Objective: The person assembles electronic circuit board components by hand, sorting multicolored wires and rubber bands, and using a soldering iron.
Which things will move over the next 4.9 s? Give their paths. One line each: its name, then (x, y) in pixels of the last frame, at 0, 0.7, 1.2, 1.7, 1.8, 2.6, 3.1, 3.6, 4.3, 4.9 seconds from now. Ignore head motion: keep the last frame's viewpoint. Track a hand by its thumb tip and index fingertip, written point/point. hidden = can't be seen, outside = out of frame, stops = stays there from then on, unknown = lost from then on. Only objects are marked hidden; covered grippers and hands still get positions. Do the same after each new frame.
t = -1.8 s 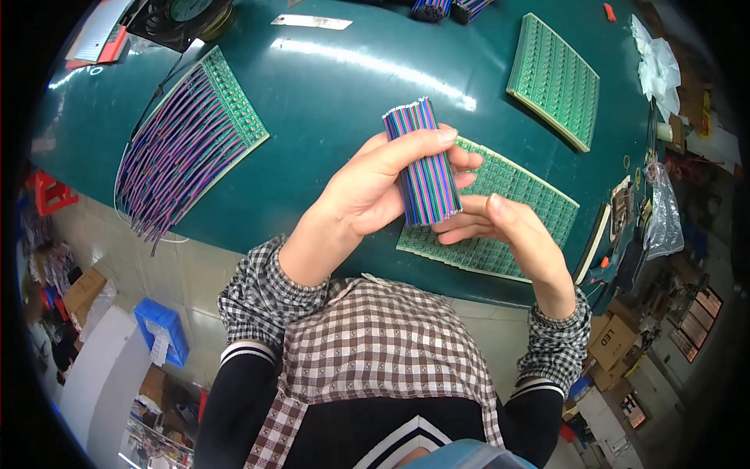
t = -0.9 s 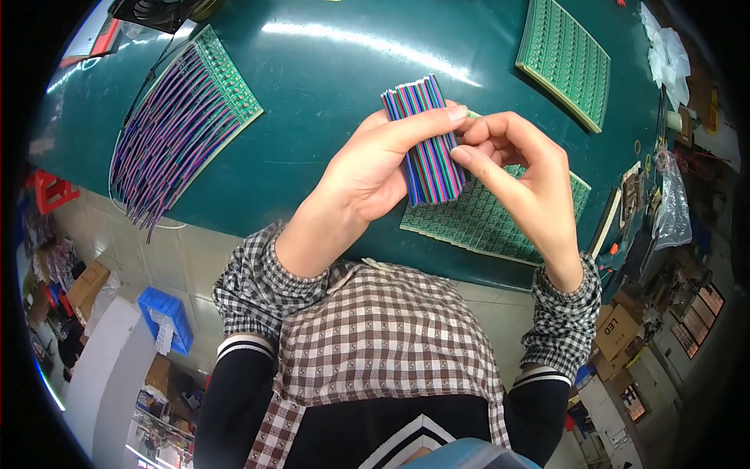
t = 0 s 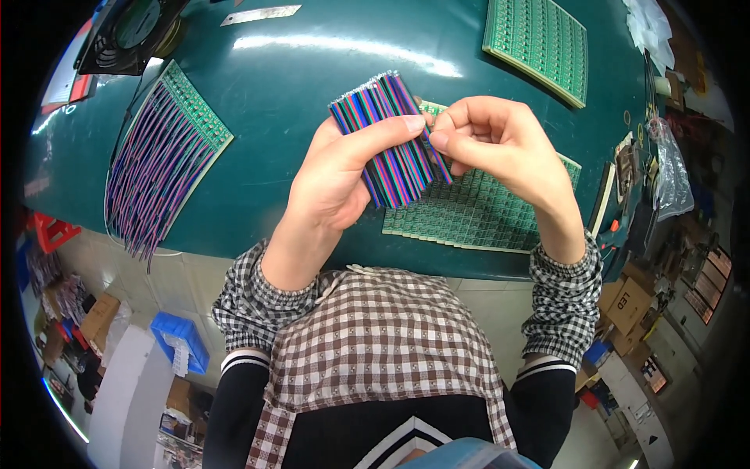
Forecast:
single multicolored ribbon wire: (429, 141) (436, 140) (436, 138) (451, 132) (450, 141) (448, 138) (444, 126) (442, 126) (442, 122) (448, 127)
left hand: (413, 119)/(417, 104) (420, 123)/(416, 105) (424, 124)/(420, 110) (419, 131)/(413, 110) (422, 130)/(417, 110) (423, 125)/(419, 107) (422, 116)/(425, 105) (422, 116)/(427, 105) (424, 114)/(425, 107) (432, 121)/(423, 103)
right hand: (436, 137)/(437, 141) (442, 139)/(435, 132) (446, 140)/(444, 136) (463, 154)/(454, 127) (462, 167)/(453, 137) (456, 157)/(445, 137) (447, 137)/(441, 131) (445, 136)/(440, 127) (446, 134)/(439, 126) (451, 145)/(449, 131)

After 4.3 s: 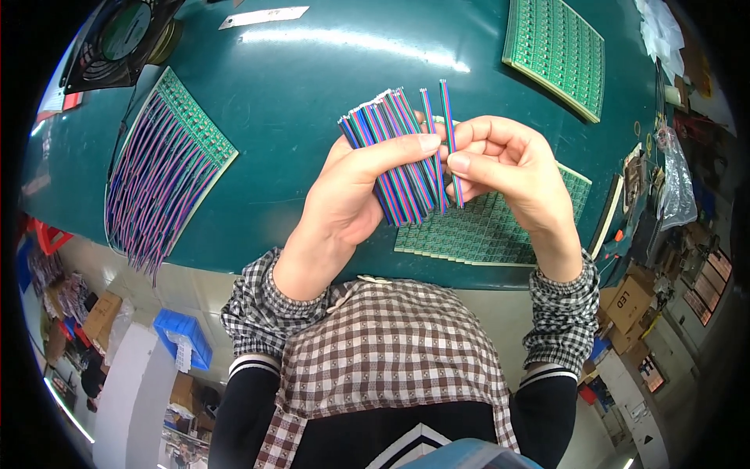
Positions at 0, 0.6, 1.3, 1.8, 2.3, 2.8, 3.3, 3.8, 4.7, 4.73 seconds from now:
bundle of multicolored ribbon wires: (391, 156) (393, 154) (393, 154) (391, 154) (395, 155) (398, 158) (357, 138) (363, 53) (364, 45) (364, 45)
single multicolored ribbon wire: (451, 143) (457, 148) (458, 150) (457, 142) (455, 141) (471, 140) (490, 152) (494, 164) (459, 159) (446, 159)
left hand: (433, 137)/(434, 126) (442, 147)/(433, 125) (441, 149)/(430, 120) (432, 137)/(433, 116) (429, 135)/(431, 115) (417, 127)/(426, 110) (403, 128)/(393, 90) (403, 69)/(372, 14) (446, 138)/(441, 94) (442, 151)/(444, 116)
right hand: (456, 157)/(448, 145) (460, 168)/(458, 152) (460, 172)/(461, 153) (461, 156)/(450, 147) (458, 154)/(452, 143) (472, 155)/(463, 141) (491, 167)/(484, 153) (494, 178)/(489, 168) (447, 181)/(445, 168) (439, 181)/(437, 169)

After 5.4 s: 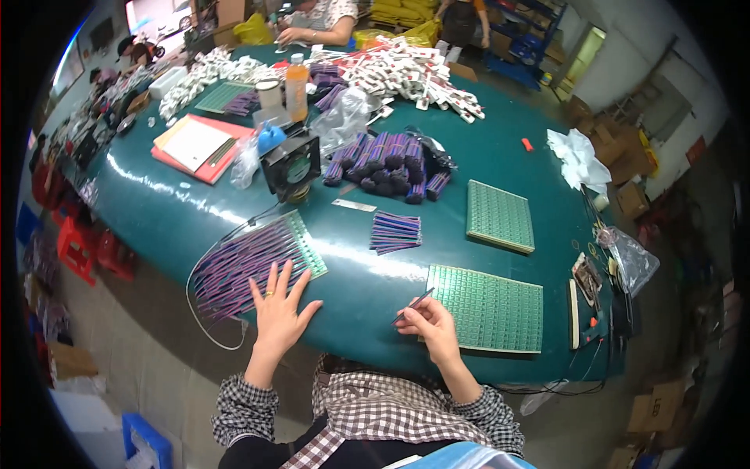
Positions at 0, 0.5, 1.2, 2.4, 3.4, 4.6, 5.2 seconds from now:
single multicolored ribbon wire: (414, 305) (442, 280) (427, 268) (431, 276) (430, 279) hidden (419, 284)
teal soldering gun with orange trigger: (604, 324) (604, 324) (604, 324) (606, 329) (606, 354) (611, 331) (598, 357)
left hand: (319, 303)/(305, 272) (439, 280)/(443, 275) (427, 266)/(426, 265) (432, 271)/(431, 272) (433, 275)/(432, 276) unknown
right hand: (408, 310)/(408, 306) (427, 292)/(430, 288) (587, 344)/(590, 346) (595, 323)/(597, 329) (606, 353)/(598, 346) (601, 328)/(603, 330) (597, 361)/(587, 352)

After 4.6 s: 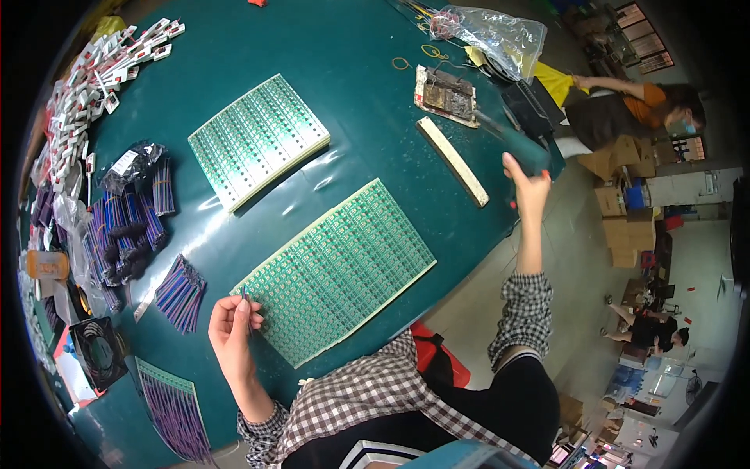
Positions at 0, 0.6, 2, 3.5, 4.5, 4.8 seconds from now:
single multicolored ribbon wire: hidden (246, 319) (229, 297) (216, 398) (222, 380) (222, 380)
teal soldering gun with orange trigger: (527, 157) (527, 229) (463, 295) (453, 278) (377, 303) (373, 303)
right hand: (509, 158)/(513, 154) (529, 225)/(506, 219) (467, 289)/(452, 276) (464, 272)/(446, 255) (387, 303)/(372, 282) (382, 303)/(369, 282)

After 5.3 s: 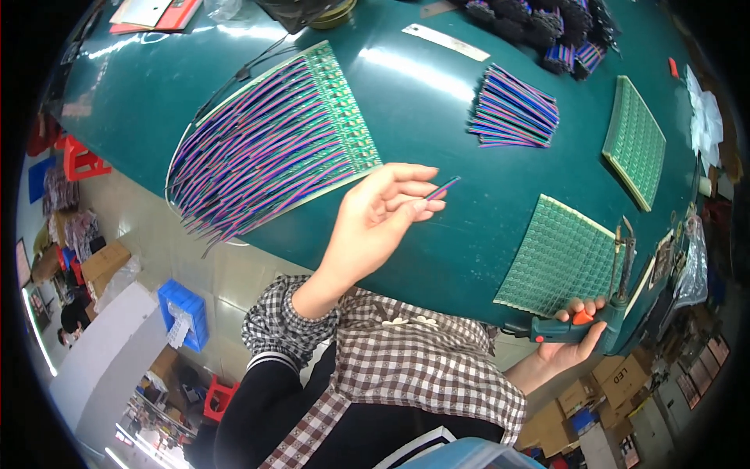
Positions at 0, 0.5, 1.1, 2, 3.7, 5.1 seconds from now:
single multicolored ribbon wire: (430, 196) (436, 201) (467, 232) (487, 202) hidden (495, 200)
left hand: (423, 201)/(430, 172) (432, 204)/(441, 179) (470, 235)/(476, 227) (480, 206)/(499, 203) unknown

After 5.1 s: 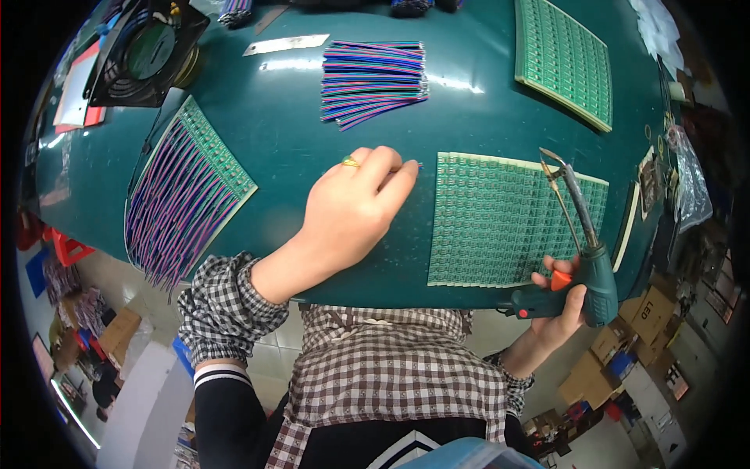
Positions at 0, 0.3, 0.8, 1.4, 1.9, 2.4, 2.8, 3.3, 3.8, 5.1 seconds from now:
single multicolored ribbon wire: (393, 172) (392, 171) hidden hidden (384, 210) (380, 204) (377, 198) (376, 193) (374, 192) (367, 177)
teal soldering gun with orange trigger: (592, 283) (591, 278) (593, 269) (590, 271) (601, 306) (606, 303) (592, 303) (592, 303) (597, 300) (600, 317)
left hand: (395, 193)/(406, 172) (388, 184)/(406, 168) (420, 188)/(429, 166) (413, 181)/(422, 162) (387, 227)/(397, 203) (403, 218)/(414, 203) (382, 204)/(401, 196) (377, 200)/(398, 191) (374, 201)/(396, 189) (359, 184)/(377, 175)
right hand: (582, 289)/(580, 254) (583, 285)/(576, 255) (586, 278)/(576, 246) (583, 280)/(575, 248) (605, 315)/(601, 288) (609, 315)/(607, 302) (600, 314)/(597, 295) (598, 313)/(597, 294) (599, 313)/(599, 294) (602, 328)/(601, 307)

